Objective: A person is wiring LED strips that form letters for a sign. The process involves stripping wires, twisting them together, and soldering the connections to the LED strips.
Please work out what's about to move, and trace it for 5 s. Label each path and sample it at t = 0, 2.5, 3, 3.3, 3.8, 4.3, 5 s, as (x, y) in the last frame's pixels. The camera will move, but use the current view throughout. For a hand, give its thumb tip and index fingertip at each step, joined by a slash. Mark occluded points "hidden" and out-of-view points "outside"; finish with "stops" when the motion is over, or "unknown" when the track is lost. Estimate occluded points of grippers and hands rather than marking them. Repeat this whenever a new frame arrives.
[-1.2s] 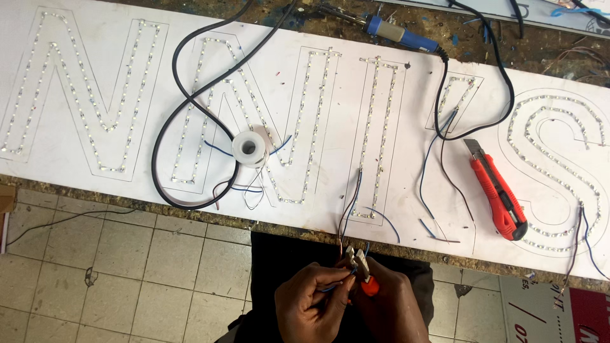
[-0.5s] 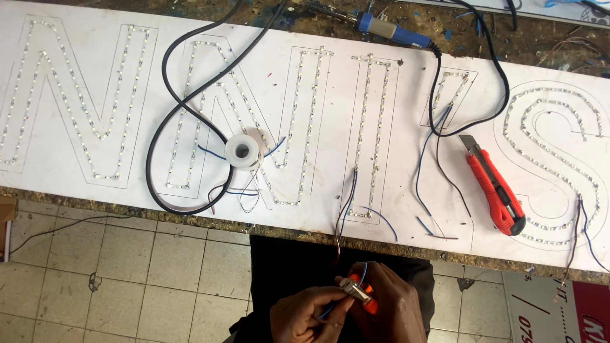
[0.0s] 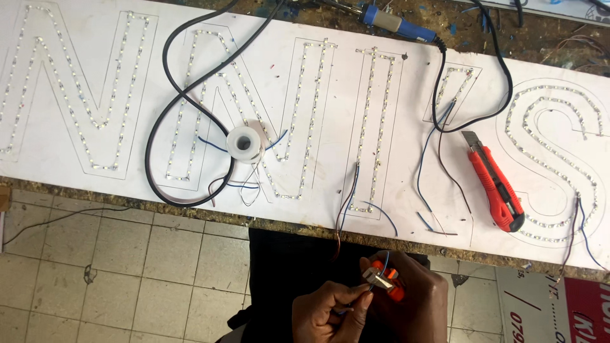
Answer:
orange-handled pliers: (385, 282) (372, 336) (369, 317) (366, 309) (375, 296) (357, 303) (374, 319)
short blue wire: (364, 293) (356, 338) (351, 322) (348, 316) (348, 313) (335, 315) (339, 322)
left hand: (370, 294)/(366, 297) outside (348, 329)/(349, 323) (347, 322)/(349, 316) (345, 318)/(346, 317) (340, 314)/(343, 321) (343, 318)/(339, 334)
right hand: (363, 263)/(373, 269) (359, 332)/(353, 296) (352, 334)/(350, 303) (351, 325)/(356, 298) (369, 311)/(373, 301) (348, 318)/(346, 298) (345, 322)/(354, 312)

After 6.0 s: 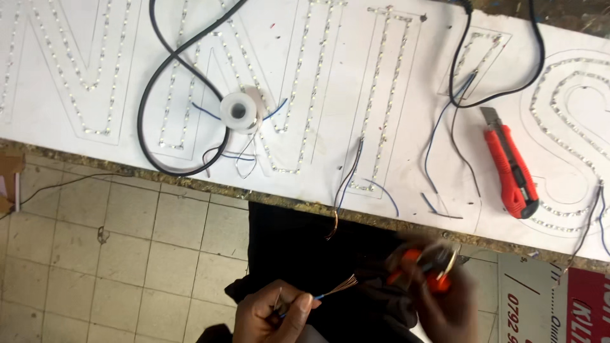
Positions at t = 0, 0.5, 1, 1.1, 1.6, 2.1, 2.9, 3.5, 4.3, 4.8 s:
orange-handled pliers: (431, 269) (433, 174) stops
short blue wire: (315, 298) (319, 294) (329, 301) (331, 302) (324, 300) (326, 295) (328, 294) (333, 297) (326, 303) (344, 299)
left hand: (309, 296)/(315, 311) (310, 288)/(321, 307) (322, 298)/(335, 306) (327, 302)/(333, 310) (326, 302)/(318, 298) (320, 298)/(325, 291) (324, 297)/(328, 290) (328, 298)/(325, 294) (338, 318)/(355, 279) (347, 300)/(349, 298)
right hand: (409, 262)/(402, 243) (394, 246)/(390, 222) (334, 308)/(332, 292) (343, 302)/(340, 294) (344, 302)/(347, 296) (351, 296)/(356, 289) (335, 300)/(333, 287) (346, 296)/(343, 288) (363, 311)/(358, 295) (359, 308)/(353, 288)

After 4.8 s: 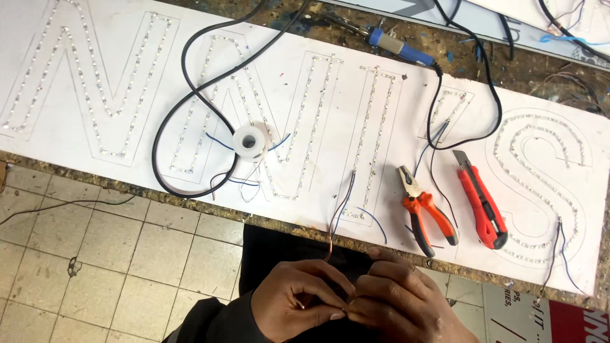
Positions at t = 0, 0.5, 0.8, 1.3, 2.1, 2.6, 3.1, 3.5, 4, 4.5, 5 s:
short blue wire: (343, 309) (335, 290) (345, 292) (330, 278) (341, 278) (351, 275) (345, 273) (362, 274) (372, 265) (311, 243) (312, 250)
short pinkish-brown wire: hidden hidden hidden hidden hidden hidden hidden hidden (320, 300) (297, 278) (298, 277)
left hand: (346, 311)/(347, 309) (340, 287)/(337, 291) (343, 289)/(352, 291) (341, 273)/(311, 285) (345, 271)/(327, 285) (348, 276)/(343, 284) (348, 266)/(340, 272) (339, 277)/(349, 270) (345, 290)/(349, 262) (320, 261)/(325, 250) (323, 260)/(319, 257)
right hand: (358, 316)/(352, 298) (361, 295)/(364, 294) (363, 300)/(363, 291) (358, 288)/(364, 281) (345, 293)/(347, 280) (351, 285)/(355, 282) (357, 280)/(361, 281) (373, 275)/(379, 272) (387, 263)/(394, 263) (421, 216)/(437, 209) (347, 264)/(352, 262)

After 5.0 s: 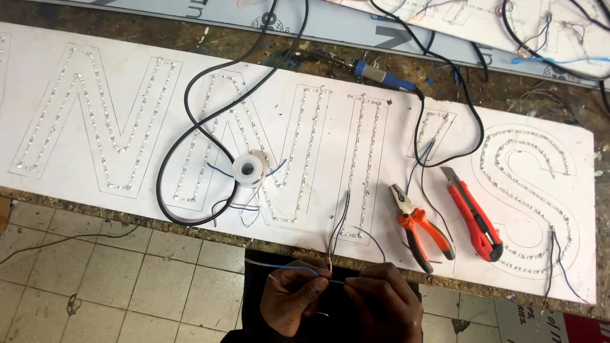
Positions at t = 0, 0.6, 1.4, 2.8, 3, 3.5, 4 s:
orange-handled pliers: (412, 218) (412, 218) (410, 217) (357, 296) (354, 292) (362, 285) (365, 283)
short blue wire: (310, 272) (338, 237) (369, 197) stops
short pinkish-brown wire: (300, 300) (291, 297) (301, 293) (293, 303) (295, 302) (297, 293) (332, 299)
left hand: (324, 282)/(320, 280) (311, 269)/(316, 266) (312, 261)/(315, 252) (272, 260)/(272, 260) (268, 262)/(270, 260) (311, 308)/(318, 269) (341, 305)/(337, 291)
right hand: (346, 284)/(350, 281) (408, 254)/(414, 264) (398, 237)/(419, 221) (342, 311)/(334, 301) (342, 306)/(331, 299) (349, 301)/(357, 320) (349, 300)/(338, 287)

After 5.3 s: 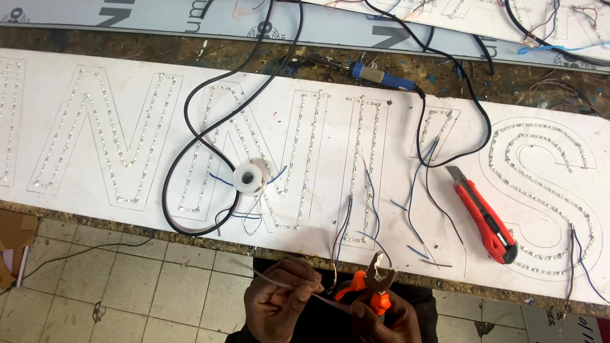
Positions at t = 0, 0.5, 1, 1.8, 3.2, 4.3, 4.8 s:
orange-handled pliers: (372, 287) (364, 289) (363, 284) (355, 297) (368, 298) (382, 211) (394, 219)
short pinkish-brown wire: (307, 293) (301, 265) (334, 283) (340, 288) (355, 292) (373, 197) (380, 205)
left hand: (308, 285)/(313, 289) (298, 274)/(306, 240) (326, 288)/(334, 267) (340, 286)/(338, 287) (356, 293)/(356, 296) (368, 195)/(369, 197) (383, 197)/(388, 196)
right hand: (355, 302)/(352, 307) (352, 304)/(355, 288) (351, 304)/(365, 303) (341, 311)/(350, 299) (354, 305)/(356, 297) (372, 208)/(380, 217) (381, 222)/(394, 231)

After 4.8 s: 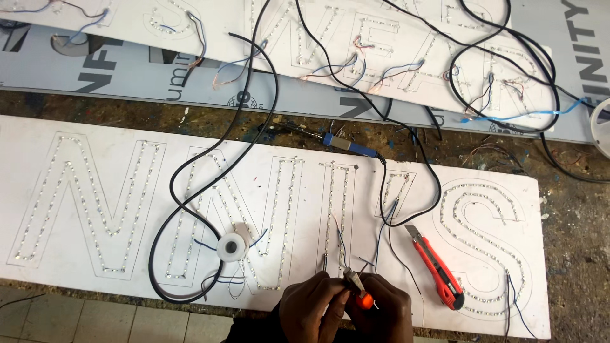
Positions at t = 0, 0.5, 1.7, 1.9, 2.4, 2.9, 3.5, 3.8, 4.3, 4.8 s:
orange-handled pliers: (360, 291) (361, 301) (360, 306) (351, 303) (349, 303) (358, 310) (368, 303) (477, 259) (389, 290) (340, 310)
short pinkish-brown wire: (347, 286) (350, 296) (348, 298) (339, 297) (336, 298) (346, 305) (350, 314) (332, 341) outside (321, 333)
left hand: (347, 293)/(351, 287) (348, 305)/(349, 303) (348, 303)/(341, 307) (337, 303)/(333, 304) (332, 300)/(325, 312) (343, 316)/(340, 319) (348, 322)/(343, 322) outside/(337, 329) (295, 342)/(312, 336) outside
right hand: (350, 292)/(360, 302) (344, 299)/(348, 305) (340, 306)/(364, 326) (330, 309)/(329, 293) (337, 299)/(340, 302) (345, 311)/(359, 324) (348, 303)/(343, 298) (446, 283)/(437, 259) (376, 292)/(366, 311) (322, 315)/(315, 304)

